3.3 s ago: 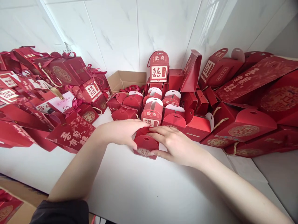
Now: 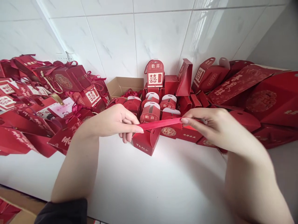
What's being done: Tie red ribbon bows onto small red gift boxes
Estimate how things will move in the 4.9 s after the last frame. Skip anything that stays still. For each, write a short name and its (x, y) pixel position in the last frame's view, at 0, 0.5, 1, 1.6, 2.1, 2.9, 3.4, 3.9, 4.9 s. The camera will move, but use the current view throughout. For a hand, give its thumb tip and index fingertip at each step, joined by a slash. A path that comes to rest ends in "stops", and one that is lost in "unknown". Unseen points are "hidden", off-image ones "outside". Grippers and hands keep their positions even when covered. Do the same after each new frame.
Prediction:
red satin ribbon: (159, 124) (170, 133) (161, 155) (150, 155) (162, 157) (175, 164) (169, 152) (173, 153) (163, 152)
left hand: (144, 131)/(137, 138) (138, 142)/(132, 149) (153, 137)/(143, 142) (151, 150)/(143, 153) (140, 145)/(132, 146) (156, 133)/(151, 137) (148, 128)/(148, 131) (149, 131)/(149, 132) (152, 133)/(152, 135)
right hand: (184, 121)/(186, 129) (204, 129)/(208, 134) (152, 138)/(149, 149) (158, 170)/(153, 171) (193, 190)/(195, 188) (158, 132)/(157, 133) (166, 137)/(175, 143) (170, 140)/(180, 148) (163, 141)/(171, 147)

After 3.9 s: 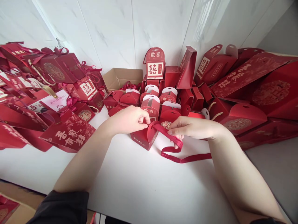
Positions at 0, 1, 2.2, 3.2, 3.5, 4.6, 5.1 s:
red satin ribbon: (171, 148) (162, 148) (152, 152) (153, 156) (152, 156) (151, 142) (144, 128)
left hand: (147, 126)/(147, 126) (149, 128)/(150, 129) (148, 112)/(147, 115) (140, 121)/(144, 120) (140, 123)/(144, 121) (133, 100)/(131, 102) (106, 85)/(105, 83)
right hand: (168, 134)/(179, 144) (161, 136)/(170, 142) (150, 122)/(148, 121) (147, 122)/(151, 131) (146, 124)/(151, 132) (152, 118)/(157, 127) (161, 144)/(164, 144)

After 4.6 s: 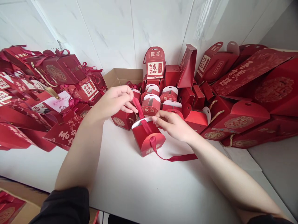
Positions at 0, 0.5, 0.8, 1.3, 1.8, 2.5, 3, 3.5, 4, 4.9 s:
small red gift box: (148, 136) (144, 138) (144, 139) (143, 138) (142, 130) (180, 114) (174, 123) (169, 139) (167, 137) (162, 141)
red satin ribbon: (152, 141) (145, 127) (146, 127) (154, 126) (153, 106) (177, 78) (183, 80) (189, 92) (189, 90) (194, 94)
left hand: (133, 100)/(132, 101) (107, 85)/(106, 83) (99, 82)/(101, 81) (80, 70)/(86, 70) (148, 63)/(149, 56) (184, 43)/(182, 42) (183, 122)/(187, 93) (175, 139)/(174, 130) (171, 134)/(172, 132) (165, 140)/(160, 141)
right hand: (153, 118)/(157, 126) (162, 143)/(165, 143) (162, 145)/(161, 139) (179, 115)/(174, 114) (177, 74)/(179, 71) (183, 56)/(189, 43) (184, 72)/(184, 83) (201, 67)/(199, 79) (199, 69)/(196, 79) (212, 66)/(212, 85)

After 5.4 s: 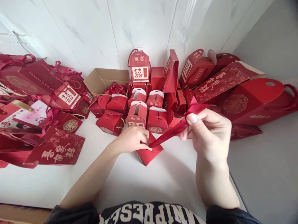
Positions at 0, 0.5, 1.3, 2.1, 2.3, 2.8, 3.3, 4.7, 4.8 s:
small red gift box: (149, 151) (150, 145) (155, 143) (154, 143) (154, 143) (155, 145) (154, 145) (151, 147) (152, 147)
red satin ribbon: (172, 131) (164, 131) (160, 114) (168, 118) (171, 118) (168, 124) (164, 129) (148, 139) (148, 139)
left hand: (152, 148)/(147, 149) (152, 144)/(151, 143) (153, 133)/(150, 130) (151, 133)/(152, 133) (150, 132)/(152, 132) (152, 134)/(153, 134) (150, 132)/(153, 134) (155, 134)/(157, 138) (155, 134)/(155, 137)
right hand: (187, 116)/(188, 128) (175, 116)/(178, 132) (167, 101)/(168, 114) (191, 102)/(189, 113) (199, 108)/(191, 115) (156, 131)/(150, 127) (163, 129)/(162, 133) (158, 144)/(158, 137) (162, 142)/(158, 136)

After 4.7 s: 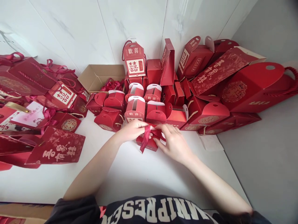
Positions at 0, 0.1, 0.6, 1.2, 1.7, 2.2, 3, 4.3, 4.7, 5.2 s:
red satin ribbon: (147, 134) (147, 134) (148, 133) (145, 131) (144, 135) (151, 141) (146, 145) (147, 145) (148, 142) (152, 137)
left hand: (153, 128)/(155, 132) (153, 128)/(154, 131) (153, 135)/(150, 135) (152, 131)/(146, 132) (152, 131)/(145, 128) (145, 137)/(147, 134) (145, 136)/(149, 135) (147, 138)/(151, 137) stops
right hand: (157, 138)/(156, 131) (161, 135)/(157, 130) (159, 133)/(154, 129) (159, 129)/(154, 128) (157, 142)/(152, 140) (158, 142)/(153, 137) (153, 135)/(148, 134) (158, 133)/(155, 132) (161, 131)/(163, 128) (162, 135)/(161, 132)

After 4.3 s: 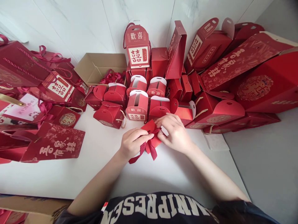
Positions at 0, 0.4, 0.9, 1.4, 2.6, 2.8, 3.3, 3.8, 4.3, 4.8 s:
small red gift box: (151, 135) (153, 138) (154, 138) (155, 139) (154, 140) (154, 139) (154, 139) (153, 139) (150, 143) (149, 142)
red satin ribbon: (149, 144) (151, 142) (155, 136) (156, 135) (151, 137) (151, 138) (153, 137) (152, 138) (151, 142) (149, 141)
left hand: (149, 136)/(154, 136) (150, 137)/(155, 138) (149, 137)/(155, 138) (149, 137)/(155, 137) (142, 137)/(131, 148) (145, 142)/(138, 148) (143, 139)/(136, 146) (139, 143)/(133, 148) (141, 144)/(133, 150) (139, 137)/(132, 144)
right hand: (161, 132)/(159, 131) (166, 130)/(168, 127) (167, 135)/(165, 131) (165, 130)/(164, 129) (160, 133)/(164, 136) (160, 133)/(165, 135) (163, 132)/(170, 136) (165, 131)/(174, 135) (160, 137)/(170, 143) (159, 139)/(166, 145)

